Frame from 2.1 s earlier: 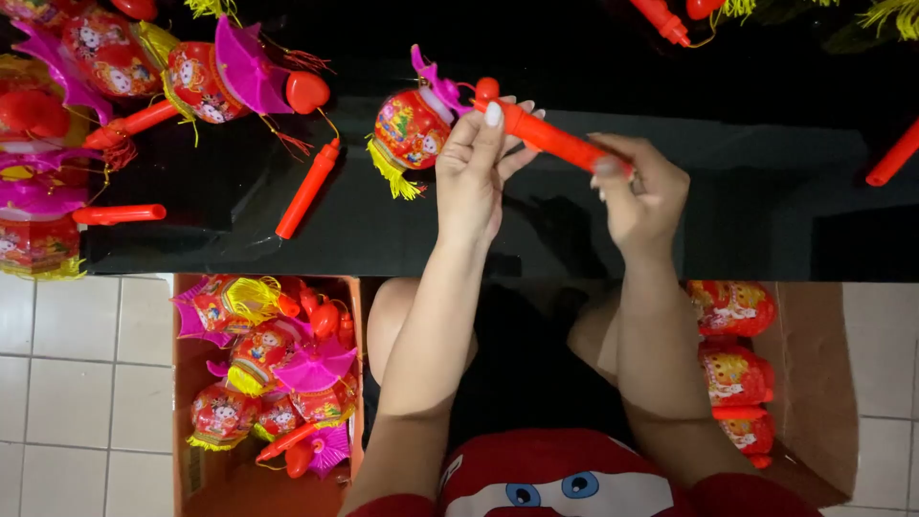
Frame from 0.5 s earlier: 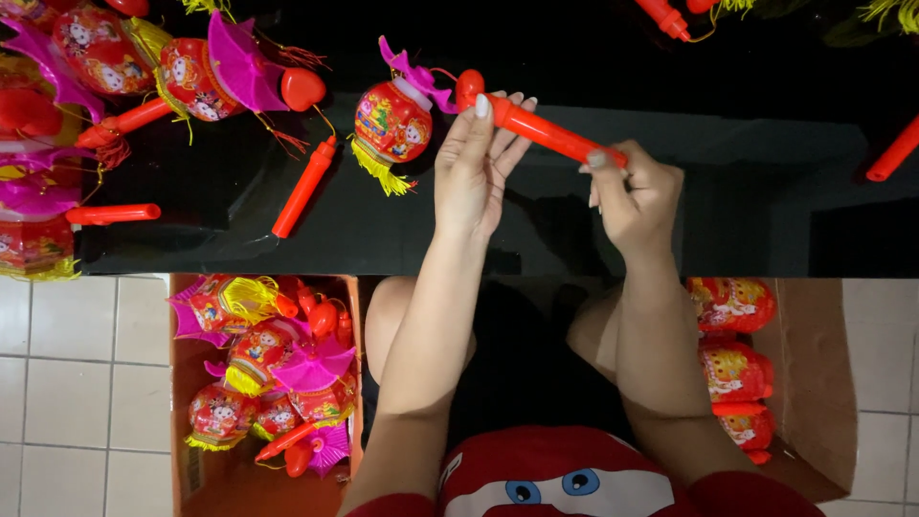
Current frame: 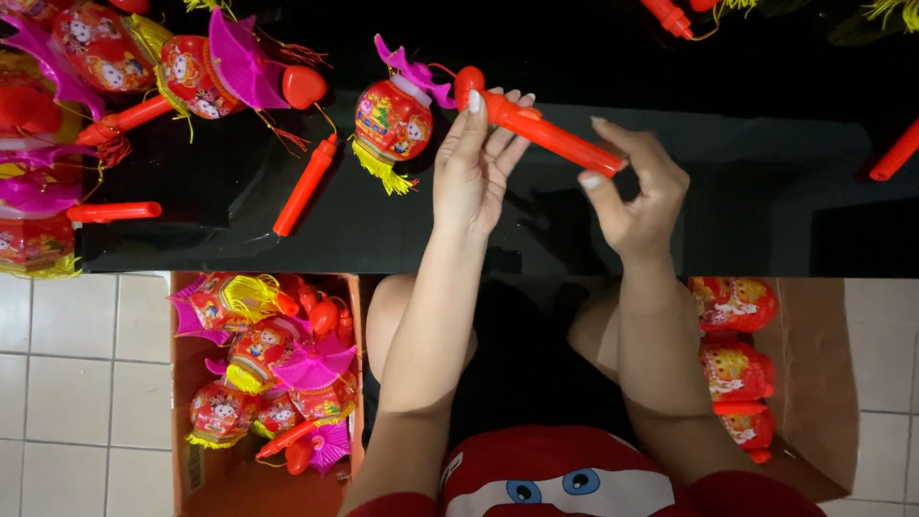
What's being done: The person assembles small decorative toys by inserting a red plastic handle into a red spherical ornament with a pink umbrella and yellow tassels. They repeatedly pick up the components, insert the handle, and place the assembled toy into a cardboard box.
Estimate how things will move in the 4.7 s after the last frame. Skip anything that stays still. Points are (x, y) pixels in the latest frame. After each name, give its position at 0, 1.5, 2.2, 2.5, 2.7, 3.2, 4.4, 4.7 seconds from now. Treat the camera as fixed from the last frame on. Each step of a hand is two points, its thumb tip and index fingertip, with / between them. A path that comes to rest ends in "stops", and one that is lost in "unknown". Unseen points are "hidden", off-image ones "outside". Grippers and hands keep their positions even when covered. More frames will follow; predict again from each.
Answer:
red plastic handle tube: (557, 139) (615, 83) (553, 157) (580, 146) (592, 125) (630, 113) (560, 146) (556, 143)
blue and white battery: hidden (521, 172) (529, 146) (558, 132) (587, 134) (571, 117) stops
blue and white battery: hidden (554, 183) (536, 160) (563, 144) hidden hidden (707, 173) (707, 173)
left hand: (475, 101)/(501, 91) (535, 123)/(570, 136) (507, 123)/(533, 122) (505, 116)/(529, 116) (510, 107)/(524, 102) (522, 116)/(522, 98) (499, 112)/(497, 90) (492, 116)/(502, 102)
right hand: (585, 172)/(598, 124) (685, 26)/(672, 19) (528, 163)/(539, 130) (550, 146)/(553, 125) (576, 137)/(587, 119) (611, 96)/(621, 89) (606, 150)/(602, 133) (582, 160)/(584, 141)

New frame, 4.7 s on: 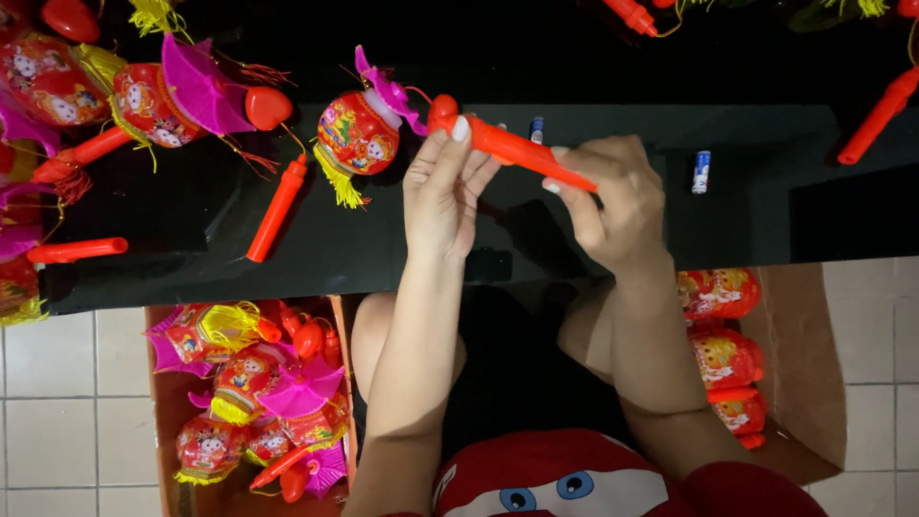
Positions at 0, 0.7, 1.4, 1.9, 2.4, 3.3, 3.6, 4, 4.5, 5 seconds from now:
red toy lantern with pink roof and yellow tassels: (359, 132) (358, 134) (357, 136) (356, 136) (374, 156) (517, 280) (510, 264) (516, 275) (482, 293) (248, 392)
red plastic handle tube: (528, 155) (534, 162) (552, 164) (544, 165) (553, 165) (695, 222) (618, 251) (624, 249) (590, 247) (301, 351)
left hand: (462, 131)/(471, 116) (471, 137)/(472, 112) (477, 141)/(477, 115) (490, 141)/(487, 114) (489, 193)/(489, 157) (534, 333)/(499, 239) (526, 325)/(484, 233) (549, 356)/(471, 243) (475, 377)/(397, 267) (254, 394)/(211, 396)
right hand: (556, 171)/(556, 152) (569, 175)/(579, 169) (547, 177)/(571, 152) (538, 180)/(559, 157) (543, 189)/(559, 152) (714, 266)/(647, 238) (614, 275)/(567, 239) (543, 306)/(587, 280) (512, 315)/(554, 288) (274, 380)/(275, 348)

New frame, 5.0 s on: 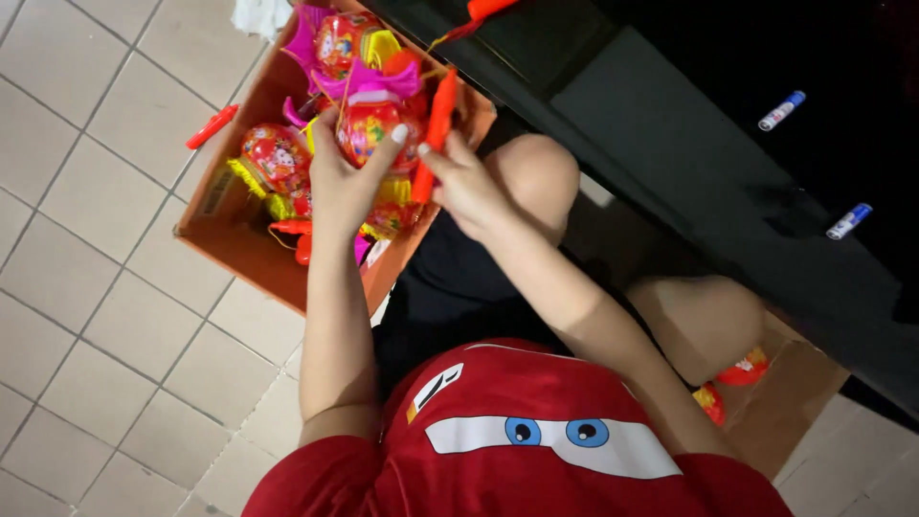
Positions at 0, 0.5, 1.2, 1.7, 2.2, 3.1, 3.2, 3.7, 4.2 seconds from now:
red plastic handle tube: (435, 136) (454, 152) stops
red toy lantern with pink roof and yellow tassels: hidden hidden outside (760, 243) (814, 163) (848, 118) (842, 117) (831, 62) (869, 61)
red plastic handle tube: (490, 7) (490, 7) outside outside outside (865, 12) (867, 9) outside outside
left hand: (420, 130)/(357, 106) (455, 63)/(362, 2) outside outside outside (852, 131)/(889, 18) (862, 136)/(909, 15) (901, 68)/outside (907, 103)/outside
right hand: (410, 140)/(418, 115) (432, 169)/(473, 110) (735, 265)/(724, 250) (789, 249)/outside (794, 187)/outside (781, 142)/(907, 120) (764, 143)/(918, 112) (761, 154)/(772, 135) (909, 165)/(884, 168)

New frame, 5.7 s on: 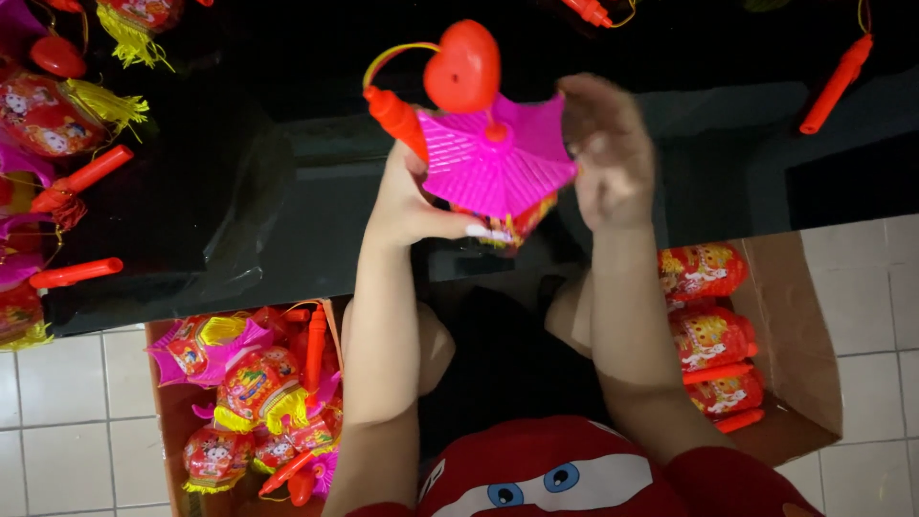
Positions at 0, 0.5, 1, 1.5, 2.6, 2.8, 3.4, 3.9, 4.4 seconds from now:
red toy lantern with pink roof and yellow tassels: (500, 187) (493, 151) (507, 147) (501, 131) (449, 101) (437, 100) (456, 114) (461, 142) (446, 170)
red plastic handle tube: (401, 124) (402, 108) (411, 109) (418, 112) (362, 108) (351, 108) (365, 110) (394, 121) (393, 151)
left hand: (482, 225)/(461, 132) (486, 166)/(458, 98) (479, 166)/(456, 106) (494, 149)/(474, 92) (464, 126)/(390, 77) (452, 122)/(377, 76) (466, 143)/(401, 88) (455, 129)/(427, 116) (375, 103)/(406, 119)
right hand: (588, 144)/(578, 89) (500, 202)/(524, 104) (550, 155)/(501, 122) (551, 121)/(508, 99) (482, 177)/(484, 201) (484, 198)/(491, 209) (479, 192)/(470, 187) (459, 164)/(475, 94) (445, 178)/(479, 114)

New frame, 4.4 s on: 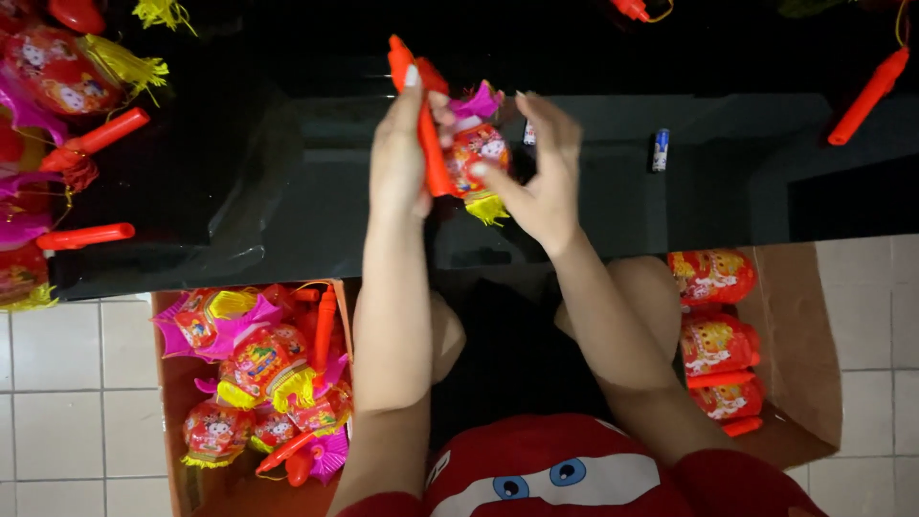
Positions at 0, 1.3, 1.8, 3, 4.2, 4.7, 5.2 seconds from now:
red toy lantern with pink roof and yellow tassels: (477, 157) (511, 153) (511, 153) (511, 153) (501, 140) (413, 130) (458, 141)
red plastic handle tube: (427, 132) (516, 118) (527, 116) (525, 120) (583, 98) (508, 114) (494, 130)
left hand: (413, 82)/(443, 101) (473, 95)/(490, 73) (466, 89)/(483, 76) (453, 86)/(469, 77) (358, 88)/(395, 82) (518, 120)/(471, 112) (516, 128)/(480, 115)
right hand: (477, 165)/(520, 100) (570, 142)/(547, 164) (600, 131)/(559, 174) (554, 157)/(569, 129) (601, 144)/(621, 109) (544, 153)/(536, 124) (535, 131)/(547, 125)

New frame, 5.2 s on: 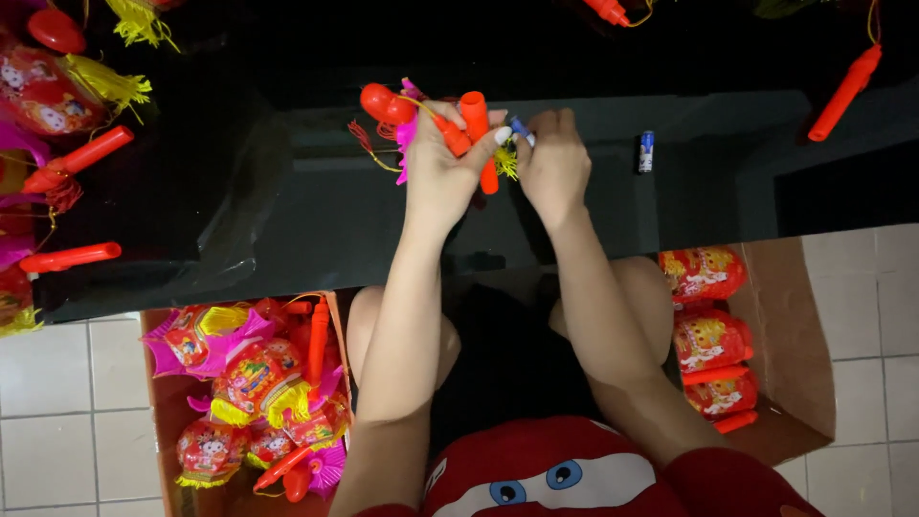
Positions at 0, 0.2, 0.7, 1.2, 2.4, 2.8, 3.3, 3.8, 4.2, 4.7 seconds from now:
red toy lantern with pink roof and yellow tassels: (445, 151) (450, 148) (464, 139) (478, 139) (474, 154) (475, 165) stops
red plastic handle tube: (480, 139) (485, 148) (503, 134) (504, 135) (492, 138) (487, 124) (488, 141) (490, 128) (505, 145) (514, 152)
blue and white battery: (521, 131) (532, 105) (549, 104) hidden hidden hidden hidden hidden hidden hidden
blue and white battery: (645, 151) (645, 151) (645, 151) (645, 151) (491, 89) (463, 77) hidden hidden hidden hidden
left hand: (501, 136)/(465, 125) (504, 138)/(468, 120) (520, 154)/(473, 132) (530, 154)/(473, 136) (513, 136)/(454, 128) (416, 106)/(435, 99) (421, 97)/(439, 83) (439, 104)/(434, 84) (450, 109)/(445, 83) (461, 113)/(456, 95)
right hand: (521, 137)/(533, 131) (532, 115)/(539, 109) (536, 100)/(534, 98) (615, 120)/(663, 94) (505, 156)/(514, 87) (505, 157)/(496, 129) (506, 160)/(495, 134) (518, 154)/(513, 123) (502, 171)/(518, 138) (515, 168)/(529, 140)

